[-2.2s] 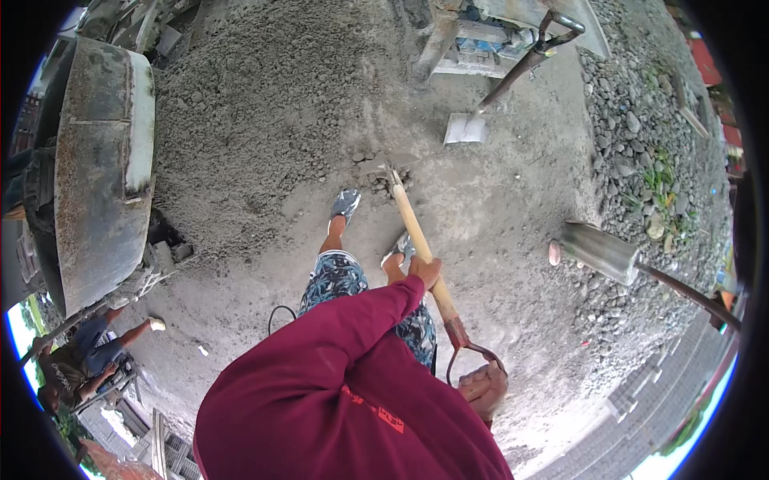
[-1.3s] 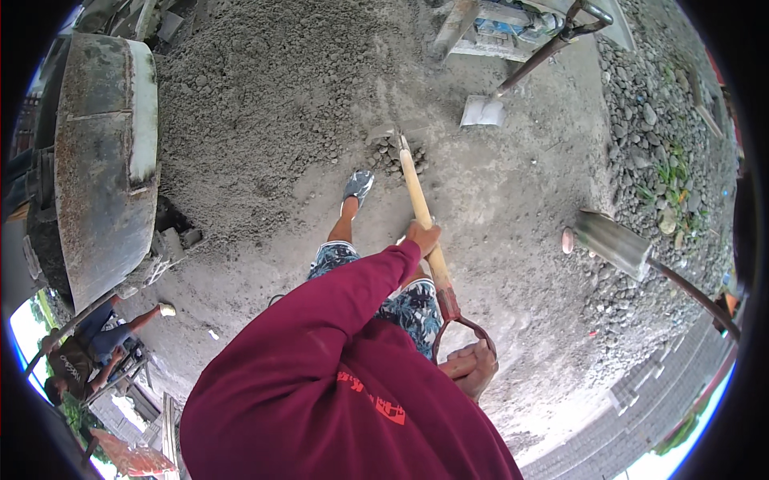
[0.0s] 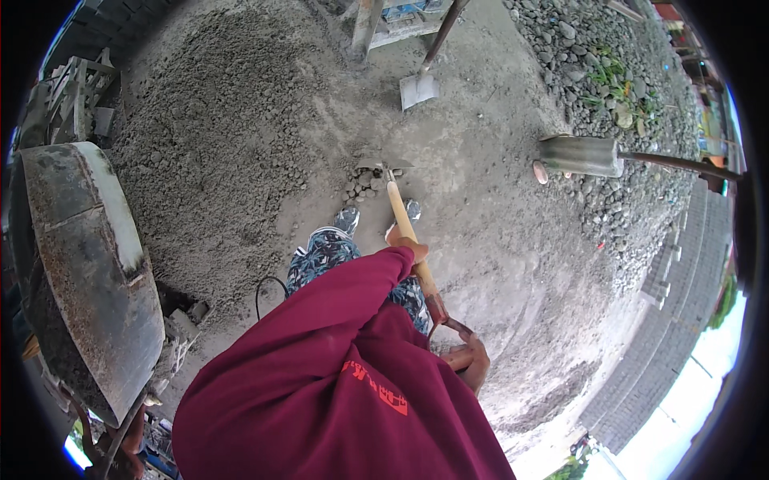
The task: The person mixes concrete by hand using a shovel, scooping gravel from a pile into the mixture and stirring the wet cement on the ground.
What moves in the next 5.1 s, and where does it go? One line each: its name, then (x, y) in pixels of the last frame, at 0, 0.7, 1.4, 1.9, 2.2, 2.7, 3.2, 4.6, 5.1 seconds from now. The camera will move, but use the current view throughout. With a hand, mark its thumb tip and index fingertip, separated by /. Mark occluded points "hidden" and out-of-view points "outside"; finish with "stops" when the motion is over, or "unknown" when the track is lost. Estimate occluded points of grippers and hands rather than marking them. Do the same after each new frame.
wooden-shaft shovel with red D-handle: (408, 233) (457, 178) (527, 195) (414, 208) (340, 231) (423, 245) (626, 141) (534, 158) (520, 155)
small bunch of grey stones: (363, 185) (369, 186) (369, 186) (319, 195) (213, 214) (257, 204) (634, 41) hidden hidden
left hand: (422, 249)/(412, 252) (455, 184)/(453, 190) (536, 194)/(536, 198) (402, 201)/(402, 204) (336, 220)/(332, 224) (371, 235)/(373, 238) (620, 130)/(609, 120) (346, 268)/(349, 271) (360, 295)/(361, 293)
right hand: (479, 340)/(460, 339) (538, 284)/(544, 238) (635, 231)/(634, 236) (524, 210)/(525, 216) (484, 237)/(485, 239) (534, 259)/(532, 263) (609, 252)/(604, 254) (551, 125)/(554, 111) (513, 110)/(518, 88)

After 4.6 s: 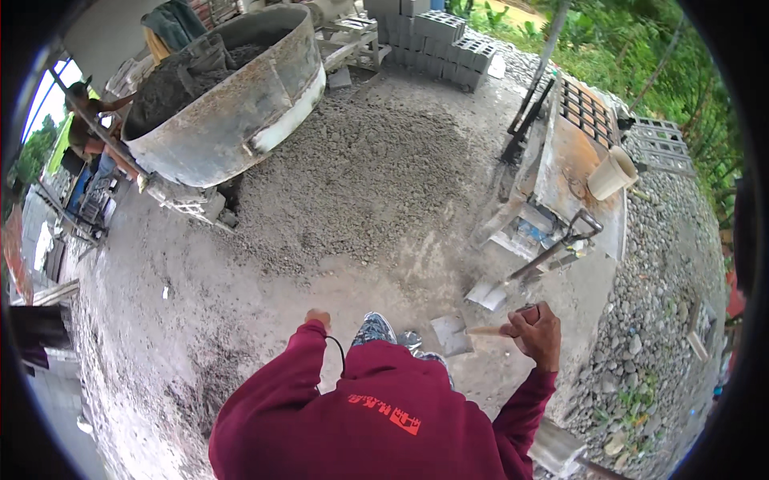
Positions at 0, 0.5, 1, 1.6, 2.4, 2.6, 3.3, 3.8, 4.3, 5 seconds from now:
wooden-shaft shovel with red D-handle: (487, 330) (482, 329) (482, 321) (449, 292) (429, 269) (430, 266) (439, 254) (452, 202) (410, 129) (397, 103)
left hand: (326, 314)/(325, 318) (311, 331)/(312, 333) (341, 316)/(340, 318) (320, 278)/(320, 281) (302, 288)/(305, 292) (304, 286)/(307, 289) (289, 220)/(292, 223) (210, 93)/(206, 92) (216, 84)/(214, 90) (220, 83)/(219, 85)
right hand: (513, 315)/(526, 315) (500, 294)/(517, 290) (503, 295)/(523, 291) (489, 253)/(502, 253) (459, 234)/(475, 228) (458, 232)/(472, 226) (473, 221)/(489, 218) (491, 169)/(501, 172) (453, 106)/(460, 107) (424, 68)/(435, 65)

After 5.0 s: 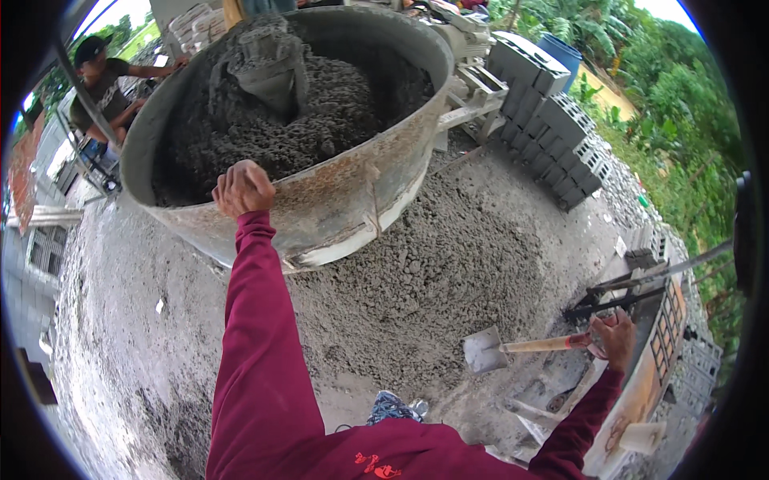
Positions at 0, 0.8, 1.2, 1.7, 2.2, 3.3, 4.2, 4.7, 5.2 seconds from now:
wooden-shaft shovel with red D-handle: (535, 346) (555, 379) (552, 388) (552, 396) (552, 392) hidden (557, 394) stops
left hand: (251, 165)/(249, 166) (239, 161)/(230, 163) stops
right hand: (598, 321)/(609, 322) (575, 391)/(588, 400) (565, 400)/(579, 407) stops

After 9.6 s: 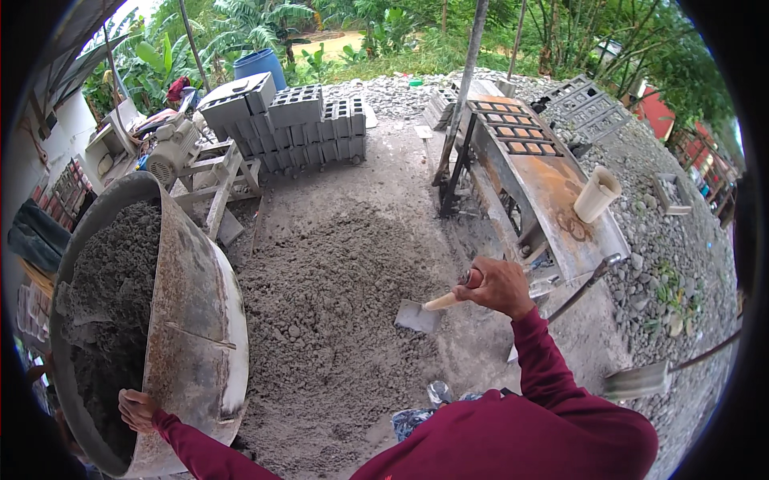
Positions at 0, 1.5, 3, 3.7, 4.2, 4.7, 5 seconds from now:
wooden-shaft shovel with red D-handle: (441, 302) (456, 298) (420, 299) (426, 219) (436, 154) (373, 139) (351, 127)
left hand: (123, 391)/(119, 392) (123, 390)/(129, 398) (123, 390)/(126, 395) (352, 313)/(359, 320) (411, 200)/(412, 204) (354, 160)/(357, 164) (339, 149)/(342, 154)
right hand: (459, 295)/(481, 282) (461, 285)/(483, 275) (449, 287)/(466, 276) (438, 210)/(443, 200) (494, 81)/(482, 78) (421, 90)/(424, 98) (393, 73)/(391, 81)

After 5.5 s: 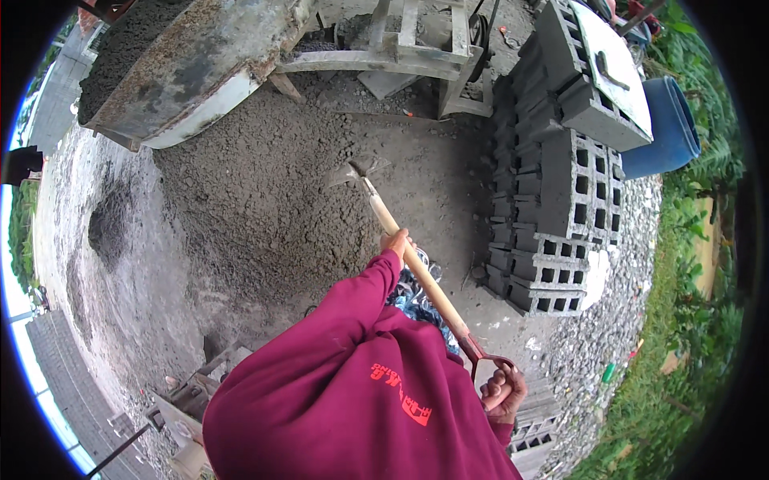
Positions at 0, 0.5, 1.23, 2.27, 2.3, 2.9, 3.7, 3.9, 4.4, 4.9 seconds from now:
wooden-shaft shovel with red D-handle: (411, 257) (397, 180) (410, 174) (413, 179) (413, 178) (419, 185) (429, 182) (416, 165) (426, 178) (436, 206)
left hand: (405, 228)/(402, 233) (388, 161)/(387, 168) (413, 175)/(399, 181) (412, 173)/(408, 182) (416, 178)/(412, 186) (419, 177)/(414, 190) (432, 178)/(427, 186) (416, 159)/(412, 167) (428, 175)/(420, 180) (444, 209)/(439, 217)
right hand: (518, 369)/(501, 363) (496, 257)/(477, 251) (510, 252)/(489, 245) (501, 250)/(487, 251) (510, 256)/(494, 255) (509, 256)/(494, 254) (527, 258)/(511, 257) (507, 231)/(492, 231) (537, 268)/(521, 263) (560, 281)/(545, 283)

